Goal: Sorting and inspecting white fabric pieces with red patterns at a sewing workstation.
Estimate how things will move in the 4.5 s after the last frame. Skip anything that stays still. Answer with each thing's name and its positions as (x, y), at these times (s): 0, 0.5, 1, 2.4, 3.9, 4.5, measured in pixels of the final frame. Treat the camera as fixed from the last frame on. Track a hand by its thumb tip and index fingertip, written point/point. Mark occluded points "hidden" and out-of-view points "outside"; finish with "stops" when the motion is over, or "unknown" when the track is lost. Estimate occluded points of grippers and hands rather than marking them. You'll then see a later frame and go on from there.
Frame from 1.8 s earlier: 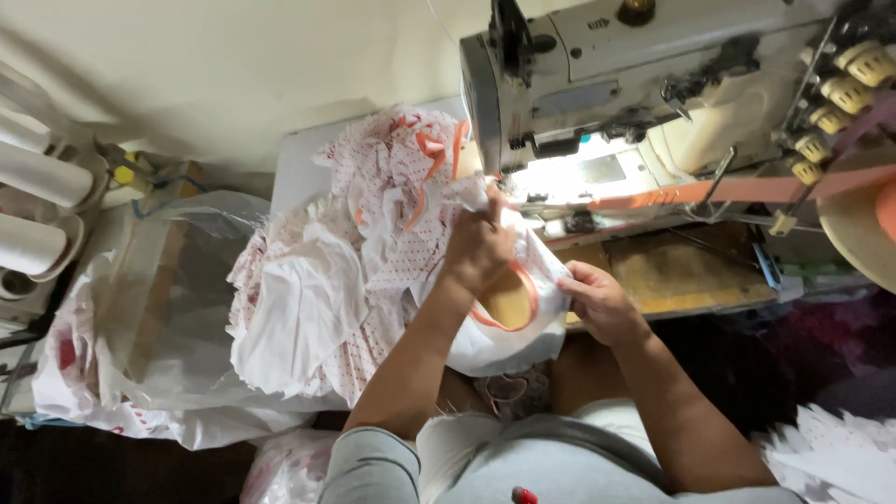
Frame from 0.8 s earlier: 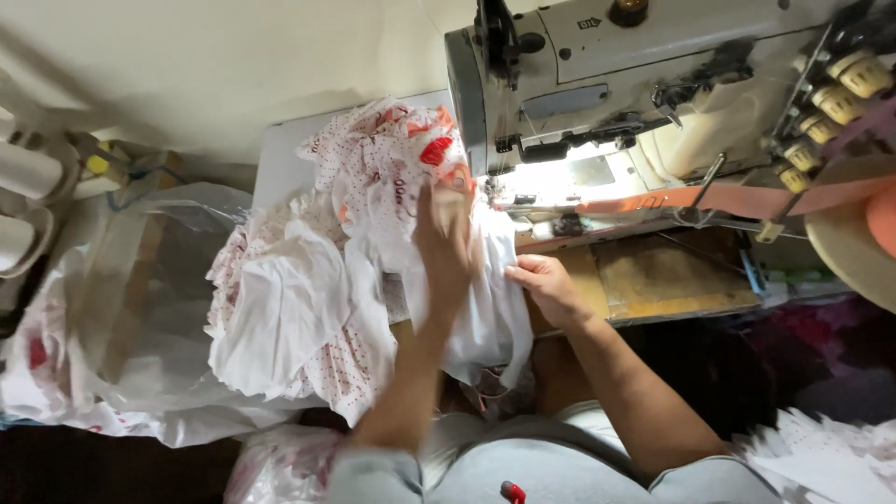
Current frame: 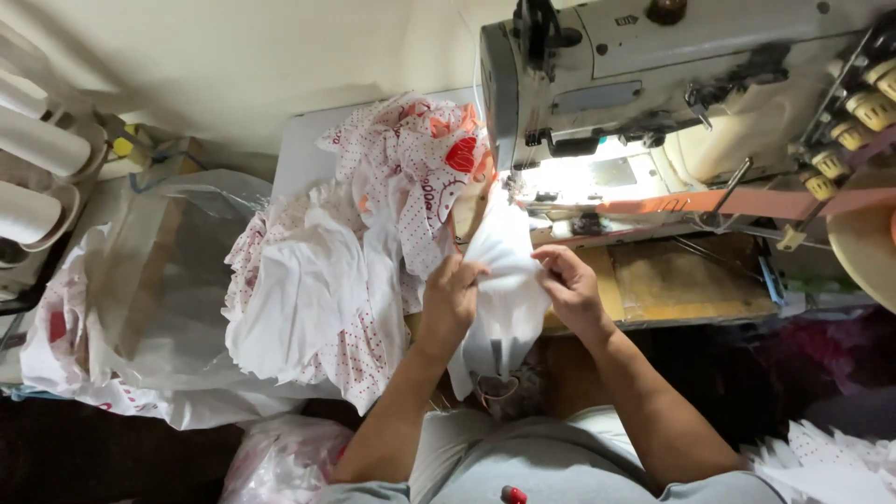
white red-dotted garment with orange trim: (483, 245) (463, 228) (433, 222) (443, 197) stops
white red-dotted Hello Kitty garment piece: (294, 305) (294, 305) (287, 299) (404, 331) (473, 290) (493, 275)
left hand: (472, 280)/(486, 276) (452, 175)/(464, 172) (359, 294)/(342, 267) (362, 302)/(353, 302) (497, 237)/(515, 224) (498, 214)/(496, 192)
right hand: (540, 276)/(534, 254) (530, 231)/(528, 226) (419, 232)/(423, 212) (469, 333)/(463, 325) (535, 309)/(532, 313) (548, 290)/(549, 300)

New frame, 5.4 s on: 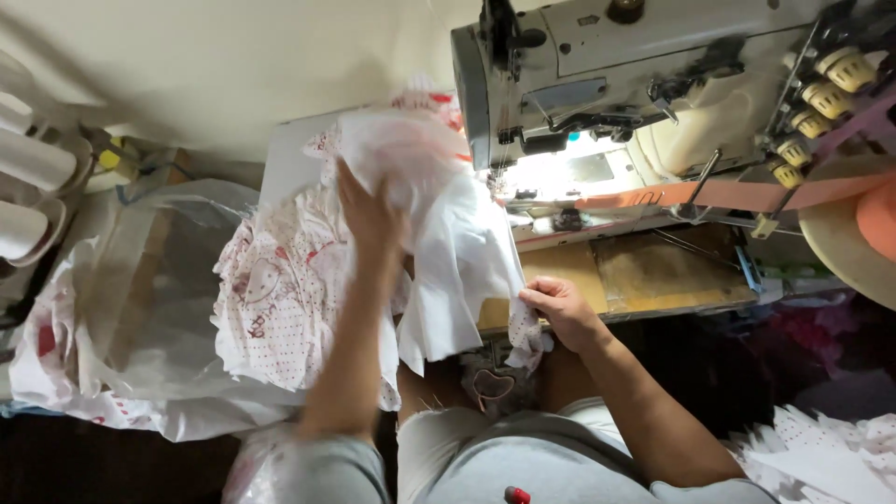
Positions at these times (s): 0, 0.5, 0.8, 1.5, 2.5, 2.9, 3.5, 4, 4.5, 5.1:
white red-dotted Hello Kitty garment piece: (448, 252) (447, 254) (442, 222) (444, 221) (486, 279) (471, 257) (430, 207) (416, 191) (395, 174) (457, 291)
left hand: (387, 187)/(366, 165) (424, 224)/(424, 205) (387, 173)/(377, 158) (432, 234)/(430, 215) (449, 327)/(466, 325) (442, 319)/(459, 303) (443, 178)/(442, 166) (467, 204)/(473, 185) (433, 174)/(437, 160) (421, 330)/(426, 344)
right hand: (518, 292)/(519, 299) (527, 298)/(527, 307) (527, 300)/(529, 308) (529, 309)/(531, 321) (646, 297)/(641, 290) (510, 259)/(507, 269) (508, 266)/(504, 269) (510, 247)/(505, 231) (506, 253)/(502, 229) (624, 300)/(607, 294)

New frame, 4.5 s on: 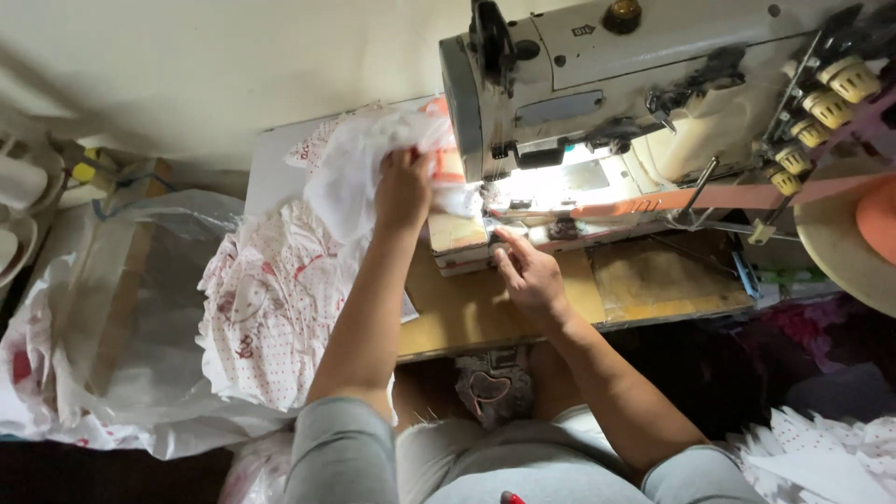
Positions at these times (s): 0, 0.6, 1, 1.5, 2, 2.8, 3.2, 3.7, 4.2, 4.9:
white red-dotted Hello Kitty garment piece: (385, 175) (451, 293) (371, 280) (391, 271) (406, 263) (400, 253) stops
left hand: (424, 174)/(428, 159) (416, 334)/(421, 348) (430, 332)/(435, 330) (465, 268)/(475, 255) (460, 275)/(459, 267) (451, 219)/(470, 208) (461, 236)/(470, 215) (468, 268)/(491, 210) (468, 248)/(476, 230) (447, 238)/(467, 202)
right hand: (500, 253)/(496, 229) (621, 297)/(604, 292) (427, 262)/(411, 255) (459, 303)/(459, 298) (489, 262)/(496, 209) (481, 277)/(476, 265) (493, 276)/(501, 227) (474, 267)/(477, 221) (489, 296)/(502, 290) (488, 290)/(477, 282)

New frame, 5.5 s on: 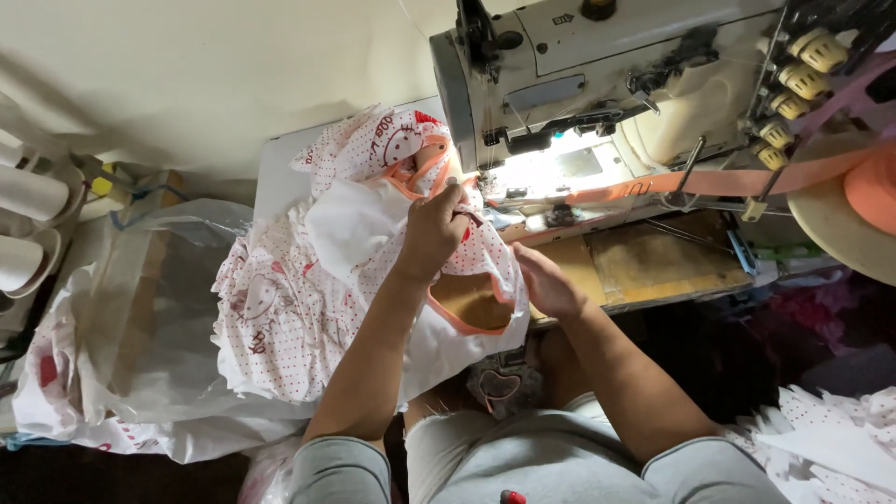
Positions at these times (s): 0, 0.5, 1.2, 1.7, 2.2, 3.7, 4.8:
white red-dotted Hello Kitty garment piece: (413, 266) (414, 260) (412, 260) (412, 262) (415, 249) (431, 252) (431, 246)
left hand: (457, 213)/(462, 207) (490, 248)/(495, 228) (478, 249)/(484, 230) (482, 247)/(489, 222) (499, 234)/(488, 202) (479, 277)/(474, 231) (507, 317)/(497, 295)
right hand: (508, 244)/(489, 259) (495, 257)/(496, 210) (491, 214)/(488, 212) (516, 291)/(524, 279) (514, 275)/(517, 274) (502, 283)/(497, 280) (524, 295)/(521, 267)

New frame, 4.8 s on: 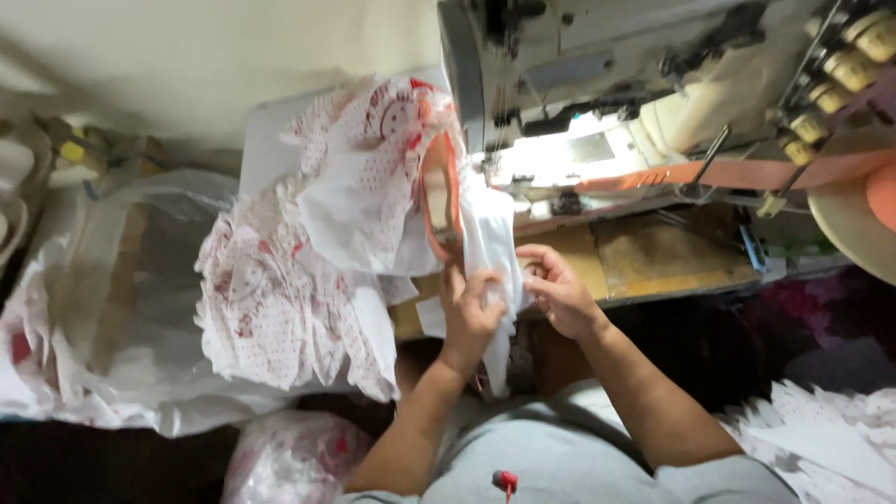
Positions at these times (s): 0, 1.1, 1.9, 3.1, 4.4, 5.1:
white red-dotted Hello Kitty garment piece: (427, 224) (406, 199) (338, 166) (352, 155) stops
white red-dotted Hello Kitty garment piece: (287, 301) (287, 301) (285, 291) (304, 301) (364, 301) (413, 289)
left hand: (504, 302)/(495, 279) (428, 148)/(429, 137) (275, 292)/(279, 287) (344, 332)/(346, 308) (425, 265)/(427, 267) (465, 226)/(480, 208)
right hand: (524, 279)/(521, 249) (472, 246)/(460, 238) (339, 216)/(344, 182) (315, 259)/(318, 246) (515, 338)/(513, 337) (509, 299)/(507, 305)

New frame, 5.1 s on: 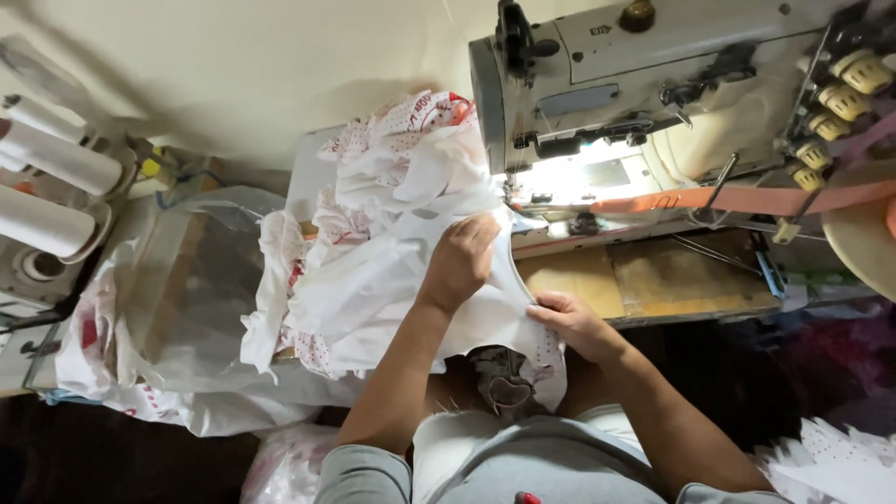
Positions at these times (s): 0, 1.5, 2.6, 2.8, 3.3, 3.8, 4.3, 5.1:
white red-dotted Hello Kitty garment piece: (434, 294) (493, 240) (501, 261) (501, 256) (468, 218) (458, 191) (436, 164) (499, 292)
left hand: (485, 241)/(499, 226) (498, 330)/(508, 326) (504, 323)/(514, 304) (488, 326)/(497, 308) (477, 211)/(479, 193) (493, 219)/(498, 200) (456, 183)/(456, 174) (522, 398)/(510, 399)
right hand: (523, 312)/(521, 317) (533, 293)/(526, 283) (544, 251)/(541, 248) (534, 267)/(528, 276) (534, 264)/(530, 271) (530, 256)/(527, 237) (521, 254)/(517, 231) (611, 279)/(624, 280)

